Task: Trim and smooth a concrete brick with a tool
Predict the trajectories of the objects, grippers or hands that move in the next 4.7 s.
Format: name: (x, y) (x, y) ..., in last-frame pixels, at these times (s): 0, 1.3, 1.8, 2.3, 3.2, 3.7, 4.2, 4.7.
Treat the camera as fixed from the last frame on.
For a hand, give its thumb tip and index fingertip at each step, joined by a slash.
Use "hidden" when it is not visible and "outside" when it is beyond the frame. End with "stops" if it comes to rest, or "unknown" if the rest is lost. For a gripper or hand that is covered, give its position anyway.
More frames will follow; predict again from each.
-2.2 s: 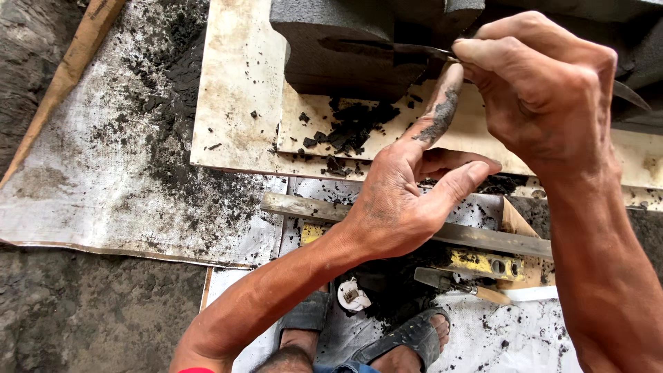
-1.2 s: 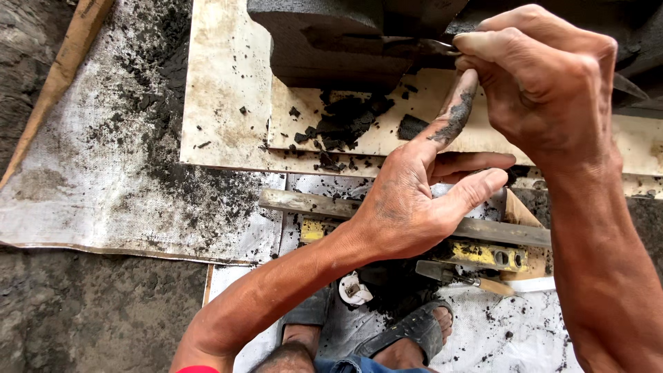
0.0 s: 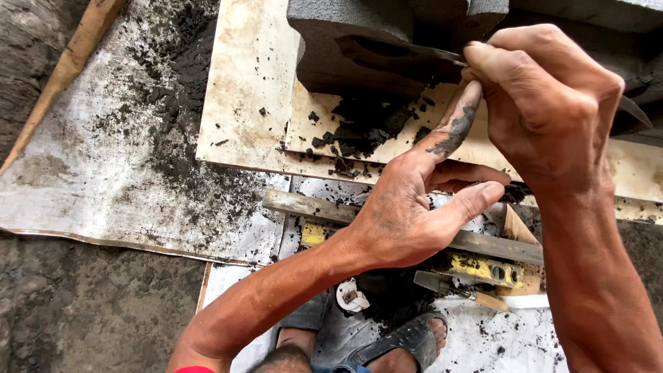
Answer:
double-ended metal carving blade: (448, 57) (448, 65) (480, 61) (459, 70) (449, 74) (441, 83) (444, 80) (436, 78)
left hand: (495, 188)/(476, 86) (501, 191)/(476, 98) (530, 194)/(518, 92) (515, 191)/(495, 96) (502, 191)/(491, 130) (495, 197)/(488, 156) (491, 194)/(488, 179) (486, 190)/(480, 171)
right hand: (483, 50)/(467, 50) (471, 70)/(466, 62) (507, 52)/(502, 62) (484, 66)/(480, 65) (482, 67)/(467, 72) (462, 83)/(461, 79) (464, 76)/(462, 78) (458, 74)/(454, 75)

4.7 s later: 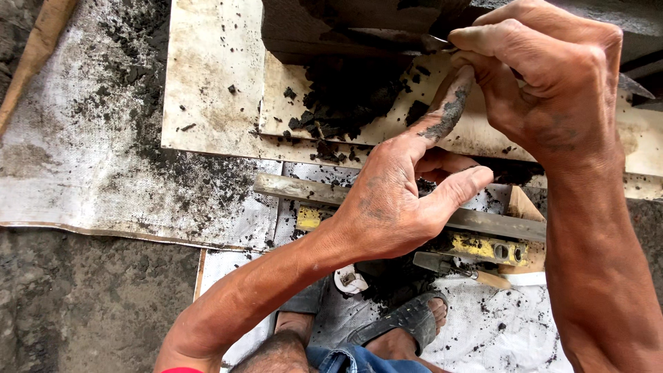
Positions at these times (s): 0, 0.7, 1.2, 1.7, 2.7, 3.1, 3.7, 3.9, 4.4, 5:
double-ended metal carving blade: (433, 41) (444, 45) (442, 50) (418, 47) (443, 156) (408, 247) (432, 140) (423, 134) (450, 184) (498, 70)
left hand: (488, 176)/(482, 153) (492, 179)/(489, 143) (493, 184)/(485, 183) (475, 175)/(471, 155) (476, 234)/(480, 219) (434, 224)/(437, 253) (425, 175)/(425, 137) (412, 167)/(419, 142) (419, 216)/(415, 215) (509, 232)/(495, 96)
right hand: (459, 35)/(454, 36) (472, 35)/(467, 42) (462, 48)/(463, 50) (440, 47)/(438, 40) (474, 176)/(464, 155) (407, 275)/(413, 251) (438, 156)/(417, 141) (428, 147)/(409, 148) (447, 197)/(434, 195) (512, 78)/(521, 69)

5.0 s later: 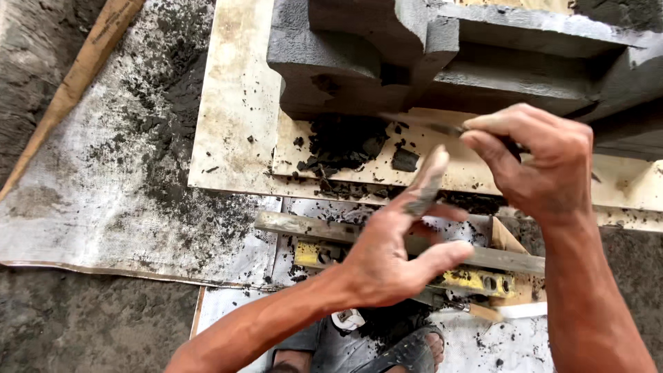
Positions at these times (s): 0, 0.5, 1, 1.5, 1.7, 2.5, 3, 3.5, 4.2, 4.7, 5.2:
double-ended metal carving blade: (452, 130) (425, 106) (411, 109) (429, 133) (407, 141) (417, 124) (408, 124) (395, 162) (395, 123) (387, 126) (395, 130)
left hand: (466, 250)/(446, 151) (475, 218)/(440, 120) (458, 215)/(423, 124) (449, 257)/(453, 198) (459, 288)/(474, 247) (470, 234)/(454, 151) (456, 229)/(423, 134) (451, 272)/(407, 161) (448, 239)/(410, 133) (439, 223)/(430, 174) (448, 252)/(421, 147)
right hand: (462, 136)/(468, 129) (435, 97)/(449, 105) (424, 101)/(432, 108) (444, 133)/(440, 128) (417, 139)/(418, 136) (437, 123)/(431, 118) (431, 124)/(421, 123) (415, 177)/(413, 156) (429, 116)/(410, 120) (406, 118)/(398, 122) (412, 135)/(409, 128)

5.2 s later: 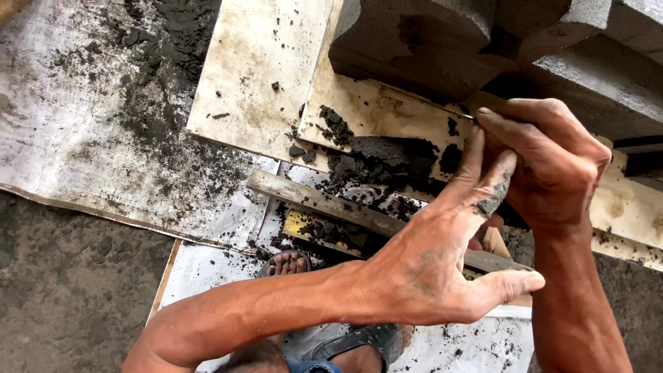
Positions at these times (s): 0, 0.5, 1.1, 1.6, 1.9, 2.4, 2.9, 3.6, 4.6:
double-ended metal carving blade: (462, 114) (456, 103) (454, 105) (459, 147) (488, 117) (476, 111) (456, 145) (476, 263) (452, 186)
left hand: (536, 290)/(509, 145) (526, 269)/(500, 129) (525, 259)/(497, 127) (540, 329)/(512, 175) (559, 295)/(537, 154) (548, 271)/(525, 146) (535, 314)/(515, 172) (468, 304)/(448, 296) (443, 218)/(416, 264)
right hand: (483, 125)/(481, 115) (472, 116)/(474, 105) (469, 111)/(471, 110) (470, 158)/(484, 150) (508, 129)/(508, 118) (491, 126)/(495, 118) (449, 168)/(466, 153) (477, 286)/(484, 269) (450, 204)/(435, 198)

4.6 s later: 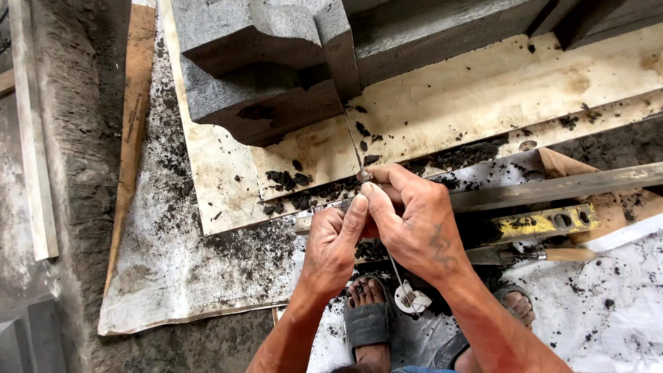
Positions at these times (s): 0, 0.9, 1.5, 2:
double-ended metal carving blade: (364, 174) (400, 209) (367, 173) (419, 263)
left hand: (366, 202)/(378, 244) (404, 228)/(410, 249) (367, 194)/(390, 231) (411, 221)/(432, 235)
right hand: (366, 188)/(364, 188) (402, 229)/(396, 215) (370, 185)/(363, 174) (421, 285)/(418, 263)

